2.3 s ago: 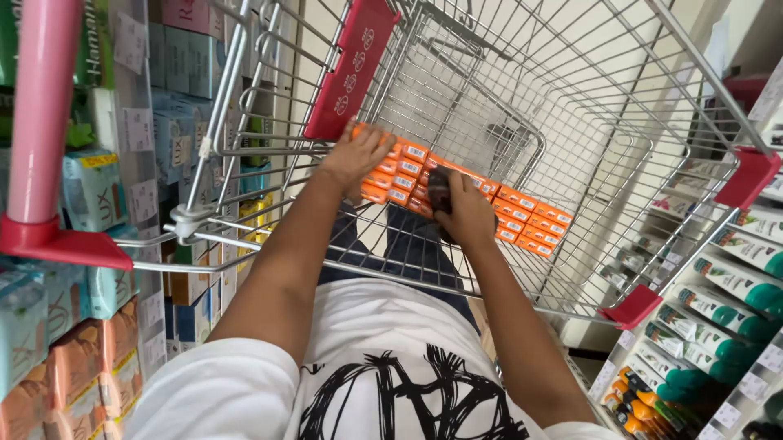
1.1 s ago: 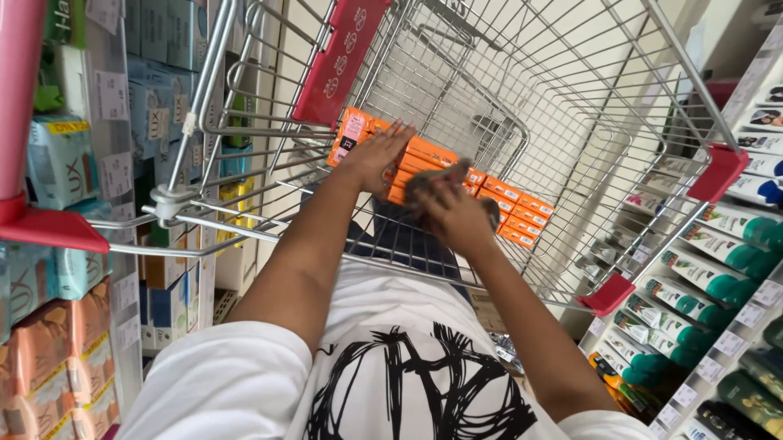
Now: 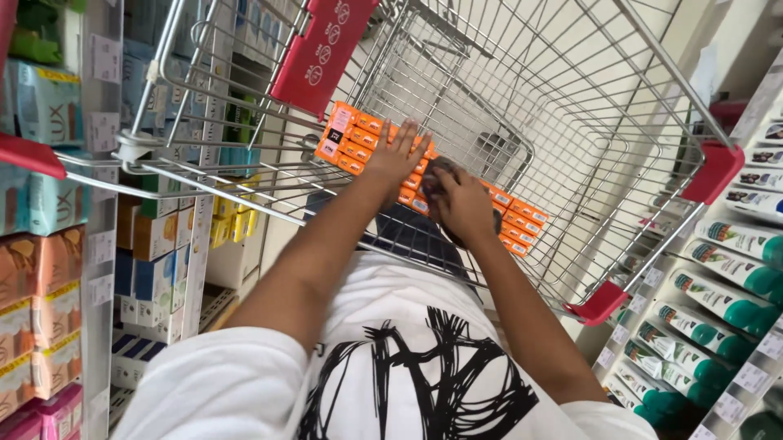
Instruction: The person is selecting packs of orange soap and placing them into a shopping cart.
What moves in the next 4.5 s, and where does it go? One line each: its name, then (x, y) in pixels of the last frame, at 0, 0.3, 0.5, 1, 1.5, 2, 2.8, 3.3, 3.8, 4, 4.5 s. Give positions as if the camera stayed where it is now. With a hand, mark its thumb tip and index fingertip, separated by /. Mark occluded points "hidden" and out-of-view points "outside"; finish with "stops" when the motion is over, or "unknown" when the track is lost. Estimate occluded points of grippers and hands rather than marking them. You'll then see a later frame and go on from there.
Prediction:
dark patterned cloth: (443, 186) (441, 187) (420, 173) (406, 175) (435, 173) (390, 130) (371, 162) (365, 160) (364, 153) (374, 150) (397, 157)
orange Godrej No.1 soap multipack: (410, 171) (411, 170) (406, 159) (402, 146) (413, 156) (372, 145) (364, 138) (361, 139) (357, 143) (360, 139) (380, 150)
left hand: (382, 193)/(427, 139) (386, 195)/(420, 132) (382, 200)/(404, 120) (404, 192)/(437, 125) (391, 191)/(421, 120) (344, 176)/(369, 102) (344, 179)/(366, 105) (334, 172)/(360, 100) (343, 162)/(367, 101) (348, 174)/(370, 100) (366, 185)/(383, 112)
right hand: (439, 198)/(438, 169) (431, 199)/(433, 170) (416, 193)/(430, 157) (410, 192)/(410, 166) (429, 177)/(444, 151) (386, 137)/(396, 104) (358, 186)/(347, 159) (364, 181)/(358, 154) (361, 161)/(366, 136) (371, 157)/(377, 132) (399, 144)/(423, 121)

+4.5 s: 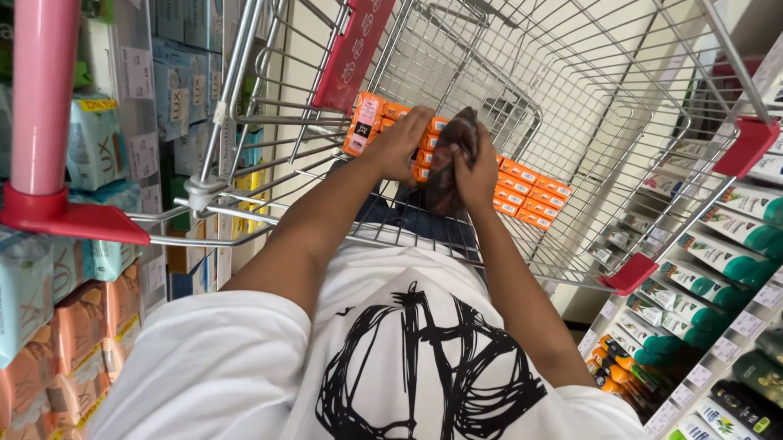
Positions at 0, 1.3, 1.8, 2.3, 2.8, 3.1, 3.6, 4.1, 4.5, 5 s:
dark patterned cloth: (451, 159) (432, 184) (464, 156) (441, 159) (448, 148) (429, 168) (443, 172) (447, 173) (465, 174) (481, 169)
orange Godrej No.1 soap multipack: (428, 149) (413, 155) (433, 151) (415, 148) (415, 149) (404, 150) (437, 149) (431, 152) (431, 154) (438, 136)
left hand: (414, 185)/(432, 109) (384, 182)/(431, 119) (416, 185)/(442, 109) (385, 182)/(407, 103) (383, 181)/(410, 104) (388, 194)/(419, 98) (411, 182)/(434, 109) (393, 184)/(418, 117) (419, 144)/(412, 115) (413, 151)/(417, 118)
right hand: (453, 145)/(478, 120) (437, 183)/(441, 153) (462, 160)/(479, 126) (451, 176)/(442, 142) (457, 159)/(447, 128) (439, 180)/(429, 151) (445, 196)/(436, 163) (447, 189)/(437, 166) (461, 165)/(479, 139) (485, 158)/(503, 136)

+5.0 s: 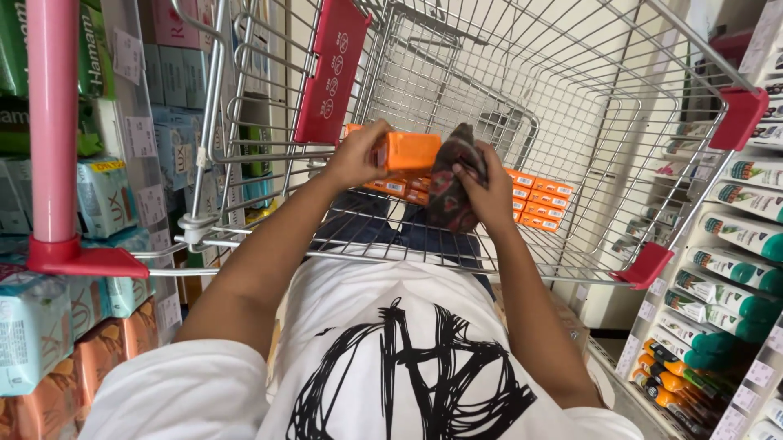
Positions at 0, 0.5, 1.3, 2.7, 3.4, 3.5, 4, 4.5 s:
dark patterned cloth: (454, 178) (445, 161) (449, 200) hidden (452, 200) stops
orange Godrej No.1 soap multipack: (411, 154) (407, 159) (404, 175) (415, 189) (525, 354) (523, 387) outside outside
left hand: (390, 171)/(389, 140) (412, 182)/(401, 140) (400, 211)/(392, 135) (411, 198)/(411, 139) (488, 342)/(452, 292) (479, 370)/(445, 311) outside outside
right hand: (455, 167)/(470, 145) (425, 185)/(417, 155) (438, 192)/(450, 172) (438, 225)/(436, 184) (530, 372)/(585, 331) (547, 420)/(590, 363) (584, 439)/(515, 339) outside

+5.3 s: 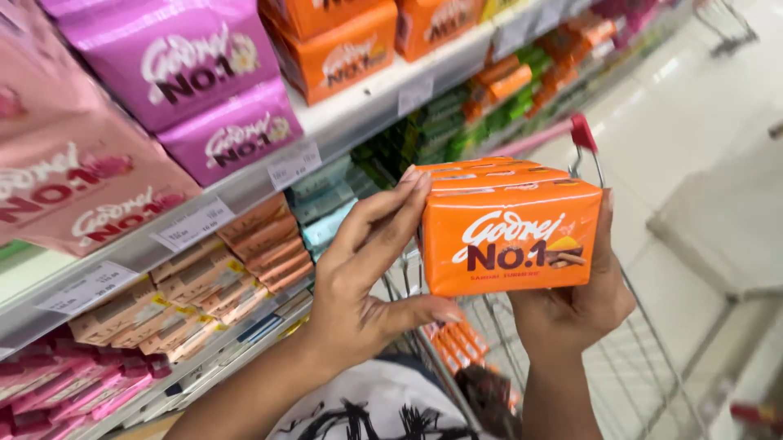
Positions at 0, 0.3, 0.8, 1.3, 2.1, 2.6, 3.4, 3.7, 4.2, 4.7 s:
orange Godrej No.1 soap multipack: (508, 226) (502, 109) outside outside outside outside outside outside hidden hidden
left hand: (455, 325)/(419, 187) (468, 234)/(404, 99) (463, 47)/outside outside outside (348, 10)/outside (347, 14)/outside (383, 86)/outside (490, 271)/(511, 244) (457, 358)/(478, 344)
right hand: (504, 244)/(605, 203) (553, 195)/(595, 96) (536, 15)/outside outside outside (393, 3)/outside outside (403, 73)/(401, 6) (505, 277)/(517, 254) (477, 382)/(502, 355)

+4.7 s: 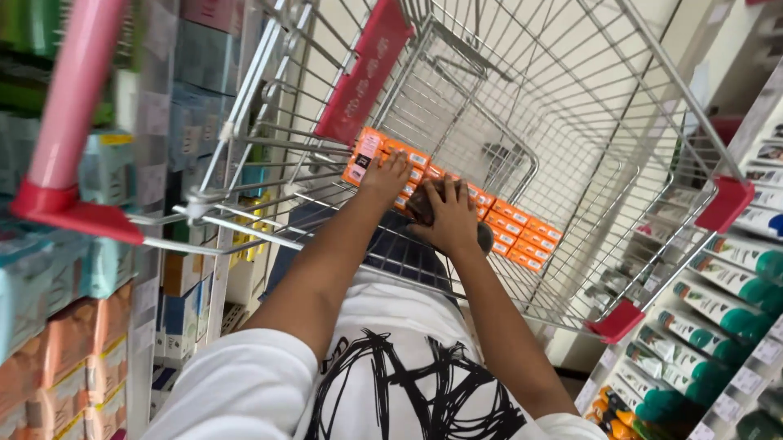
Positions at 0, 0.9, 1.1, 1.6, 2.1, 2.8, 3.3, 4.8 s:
dark patterned cloth: (438, 208) (421, 168) (416, 197) (431, 181) (438, 166) (461, 201) (445, 193) (445, 186)
orange Godrej No.1 soap multipack: (414, 177) (395, 174) (398, 168) (399, 175) (399, 178) (424, 191) (416, 180) (412, 188)
left hand: (392, 194)/(408, 163) (372, 204)/(394, 138) (380, 168)/(396, 133) (372, 200)/(394, 136) (371, 202)/(393, 136) (401, 203)/(430, 154) (400, 214)/(412, 145) (385, 195)/(418, 145)
right hand: (410, 232)/(427, 180) (400, 191)/(393, 158) (414, 211)/(398, 187) (416, 210)/(413, 178) (427, 180)/(416, 154) (443, 213)/(435, 188) (433, 224)/(427, 189) (424, 206)/(423, 180)

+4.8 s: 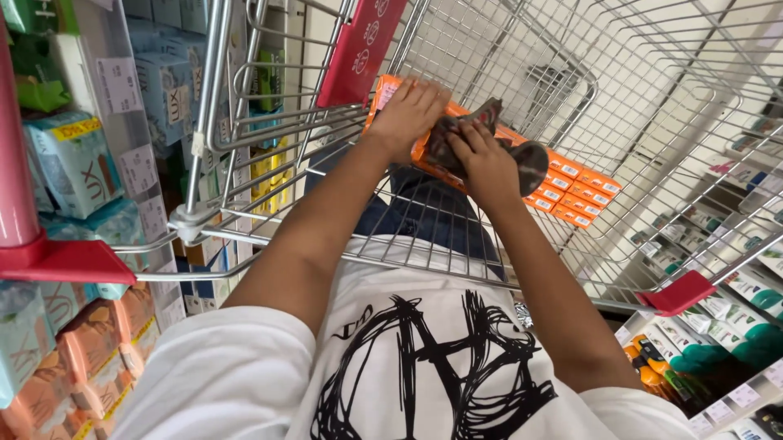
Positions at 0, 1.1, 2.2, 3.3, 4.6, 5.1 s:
dark patterned cloth: (477, 144) (436, 144) (507, 160) (500, 191) (475, 132) (469, 131)
orange Godrej No.1 soap multipack: (438, 141) (410, 142) (444, 135) (447, 134) (433, 146) (437, 150)
left hand: (406, 149)/(446, 87) (405, 154)/(431, 94) (417, 175)/(439, 96) (420, 166)/(443, 77) (417, 176)/(431, 99) (408, 178)/(438, 101)
right hand: (451, 167)/(451, 135) (440, 125)/(453, 105) (467, 184)/(496, 130) (450, 130)/(468, 131) (446, 148)/(483, 107) (460, 153)/(466, 116)

